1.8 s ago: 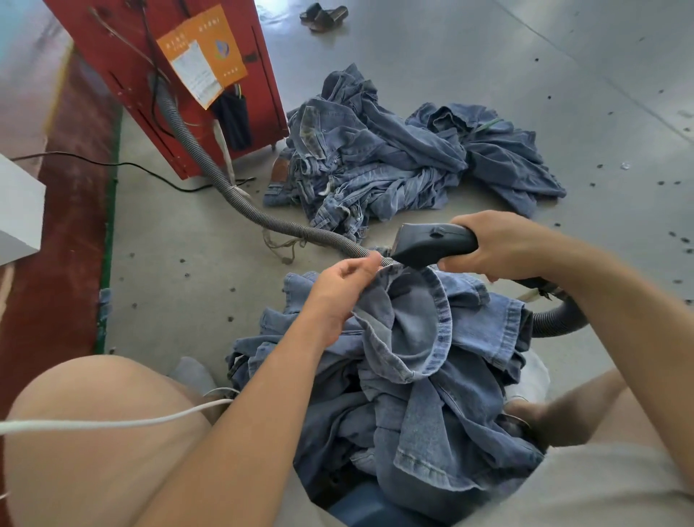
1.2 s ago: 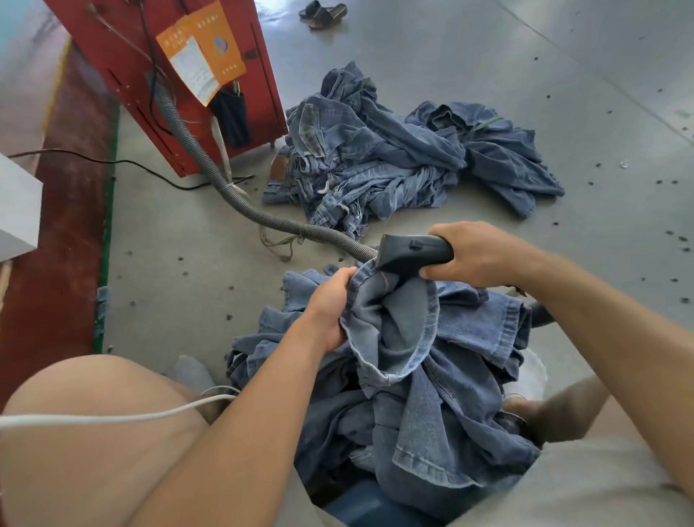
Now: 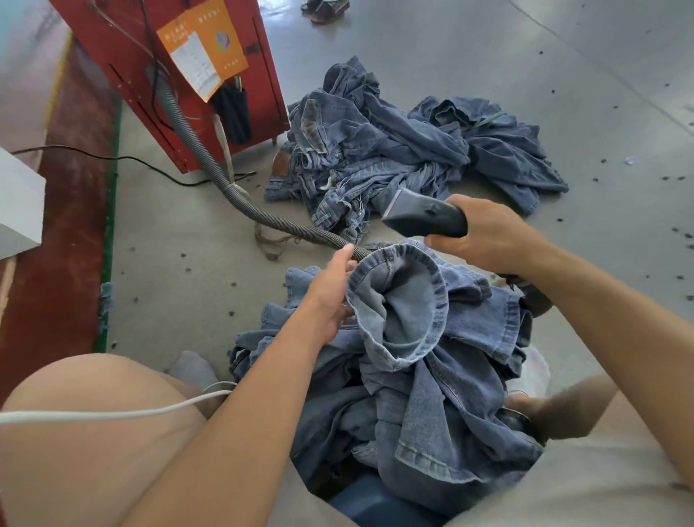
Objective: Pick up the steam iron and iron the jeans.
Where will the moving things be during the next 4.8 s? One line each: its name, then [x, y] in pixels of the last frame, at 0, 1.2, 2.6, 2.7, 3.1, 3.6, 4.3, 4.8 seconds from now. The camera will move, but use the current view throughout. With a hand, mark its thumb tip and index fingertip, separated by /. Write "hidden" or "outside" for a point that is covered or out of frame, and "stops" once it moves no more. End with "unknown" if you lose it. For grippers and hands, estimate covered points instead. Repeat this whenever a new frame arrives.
black handheld steam iron with hose: [427, 216] [448, 253] [438, 186] [433, 195] [398, 213] [407, 263] [389, 218] [399, 216]
left hand: [354, 242]/[372, 268] [366, 264]/[358, 284] [302, 267]/[296, 289] [330, 265]/[351, 278] [455, 341]/[467, 320] [274, 326]/[274, 351] [283, 296]/[287, 281] [357, 304]/[289, 273]
right hand: [425, 240]/[438, 227] [455, 279]/[451, 256] [431, 215]/[444, 196] [429, 222]/[440, 204] [402, 237]/[398, 206] [413, 288]/[414, 259] [392, 239]/[391, 212] [398, 235]/[405, 219]

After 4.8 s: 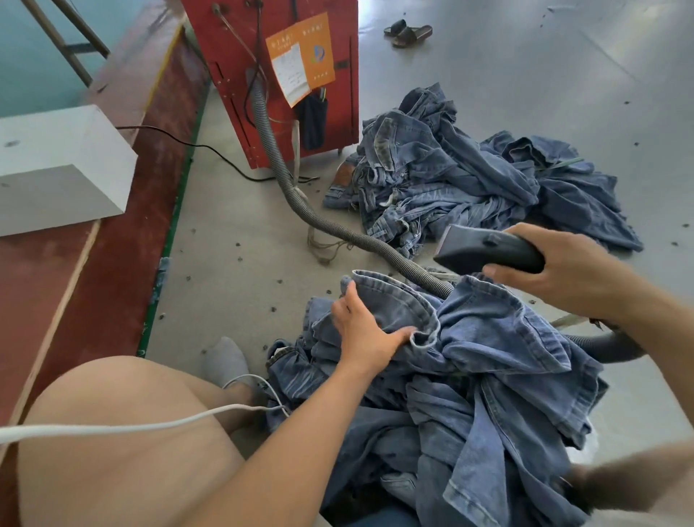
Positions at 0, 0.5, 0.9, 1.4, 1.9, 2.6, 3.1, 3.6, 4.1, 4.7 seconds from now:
black handheld steam iron with hose: [490, 251] [490, 262] [509, 228] [493, 241] [496, 232] [540, 260] [526, 244] [481, 269] [464, 286] [491, 231]
left hand: [414, 328]/[349, 283] [412, 285]/[384, 277] [440, 294]/[439, 289] [434, 288]/[444, 292] [465, 316]/[473, 306] [423, 283]/[433, 274] [422, 279]/[436, 275] [407, 277]/[429, 278] [401, 274]/[425, 275] [445, 298]/[453, 305]
right hand: [488, 270]/[493, 255] [485, 281]/[492, 263] [485, 260]/[511, 272] [483, 293]/[507, 279] [498, 277]/[509, 273] [542, 279]/[543, 268] [528, 268]/[530, 251] [485, 294]/[476, 266] [471, 309]/[460, 276] [489, 262]/[489, 228]

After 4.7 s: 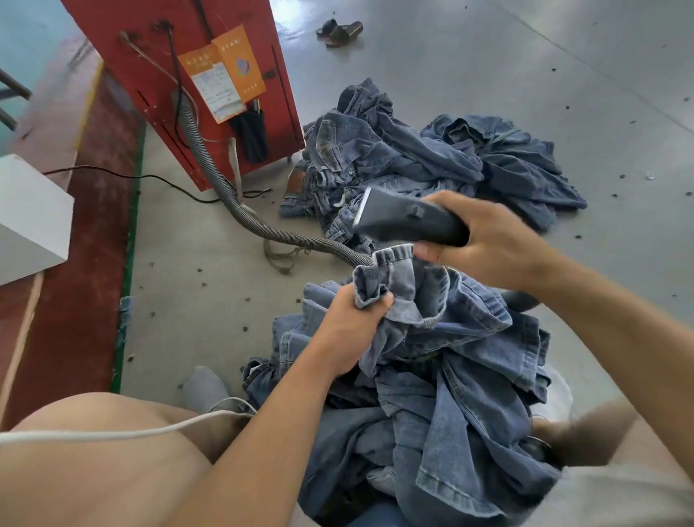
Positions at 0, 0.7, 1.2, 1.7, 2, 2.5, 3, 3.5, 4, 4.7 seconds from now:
black handheld steam iron with hose: [412, 219] [440, 199] [428, 248] [448, 207] [440, 221] [420, 264] [443, 199] [404, 247] [408, 247] [431, 258]
left hand: [389, 291]/[398, 296] [380, 279]/[358, 246] [383, 277]/[380, 268] [384, 366]/[414, 370] [409, 378]/[411, 371] [337, 296]/[351, 284] [309, 281]/[323, 271] [358, 331]/[377, 319] [311, 283]/[317, 287] [386, 312]/[389, 293]
right hand: [416, 250]/[410, 217] [436, 230]/[443, 211] [432, 277]/[439, 263] [444, 239]/[455, 224] [439, 252]/[448, 236] [430, 291]/[431, 274] [438, 231]/[451, 218] [409, 277]/[415, 254] [410, 276]/[416, 252] [439, 286]/[444, 273]

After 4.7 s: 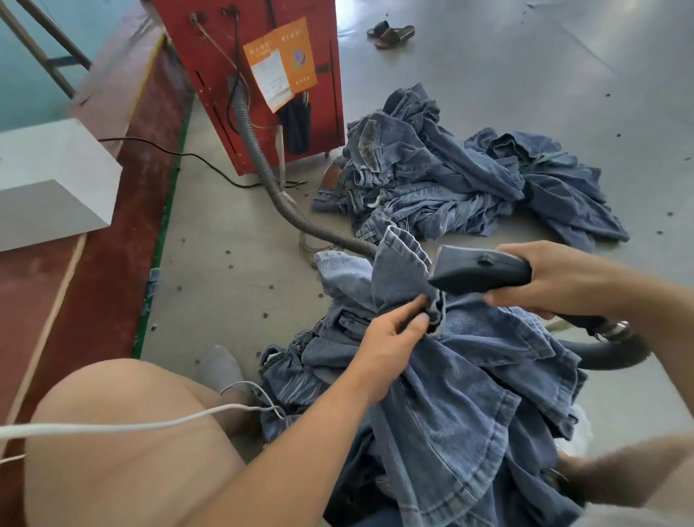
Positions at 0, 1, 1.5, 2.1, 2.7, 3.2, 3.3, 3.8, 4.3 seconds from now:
black handheld steam iron with hose: [479, 271] [493, 254] [468, 281] [493, 253] [467, 242] [477, 235] [490, 230] [495, 233] [476, 259]
left hand: [421, 319]/[424, 300] [447, 330]/[424, 321] [430, 328]/[429, 333] [407, 284]/[400, 305] [399, 282]/[402, 285] [415, 293]/[404, 293] [414, 290]/[396, 296] [418, 304]/[404, 299] [423, 351]/[409, 336]
right hand: [484, 301]/[492, 288] [492, 275]/[516, 252] [464, 295]/[486, 287] [489, 272]/[515, 269] [461, 264]/[485, 258] [472, 256]/[495, 249] [485, 250]/[507, 245] [488, 249]/[512, 246] [472, 280]/[500, 279]

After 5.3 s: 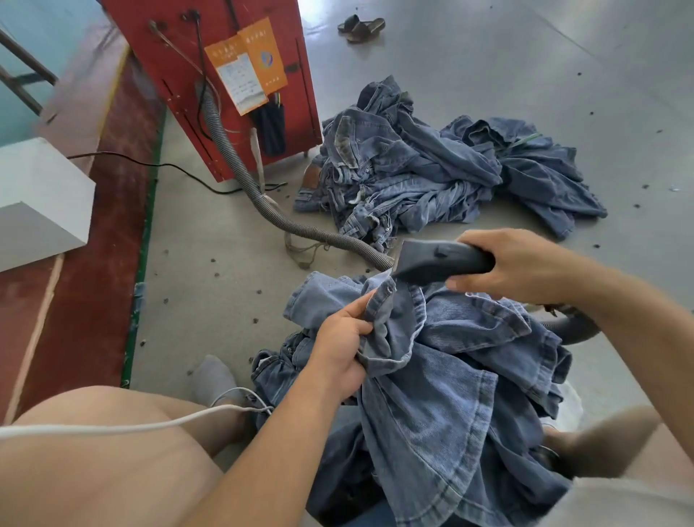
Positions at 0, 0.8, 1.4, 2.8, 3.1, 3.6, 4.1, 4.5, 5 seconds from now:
black handheld steam iron with hose: [442, 261] [442, 351] [455, 249] [440, 268] [446, 251] [470, 236] [483, 275] [467, 243] [475, 269]
bundle of blue jeans: [419, 382] [418, 384] [420, 383] [420, 367] [421, 368] [420, 383] [419, 390] stops
left hand: [377, 333]/[394, 294] [361, 310]/[365, 306] [350, 301]/[351, 309] [360, 353]/[387, 354] [354, 306]/[355, 289] [386, 342]/[388, 285] [385, 354]/[382, 339] [425, 338]/[420, 330] [431, 371]/[427, 372]
right hand: [445, 284]/[455, 269] [466, 368]/[449, 350] [459, 275]/[461, 259] [447, 292]/[443, 273] [452, 275]/[453, 258] [470, 265]/[468, 242] [492, 301]/[485, 281] [468, 273]/[468, 253] [479, 293]/[481, 278]

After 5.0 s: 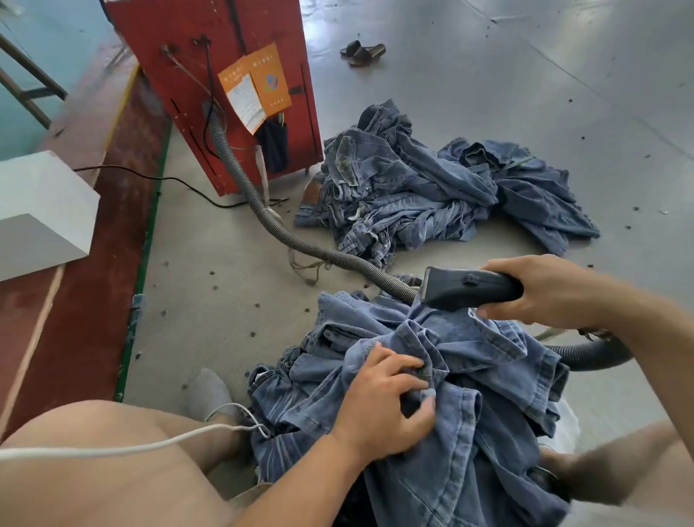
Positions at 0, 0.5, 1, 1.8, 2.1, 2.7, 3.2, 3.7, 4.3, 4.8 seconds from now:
black handheld steam iron with hose: [471, 288] [468, 286] [464, 260] [438, 300] [477, 267] [454, 257] [455, 267] [463, 258] [434, 292] [439, 278]
left hand: [427, 388]/[424, 389] [381, 316]/[390, 324] [400, 328]/[416, 332] [410, 347]/[425, 325] [386, 316]/[384, 294] [396, 319]/[394, 291] [402, 333]/[408, 292] [394, 355]/[422, 312] [421, 332]/[429, 319] [416, 336]/[431, 326]
right hand: [475, 311]/[477, 297] [473, 311]/[475, 296] [464, 287]/[464, 271] [448, 325]/[437, 302] [477, 293]/[475, 276] [450, 278]/[459, 269] [453, 293]/[461, 283] [464, 285]/[469, 277] [440, 316]/[438, 301] [440, 302]/[438, 284]

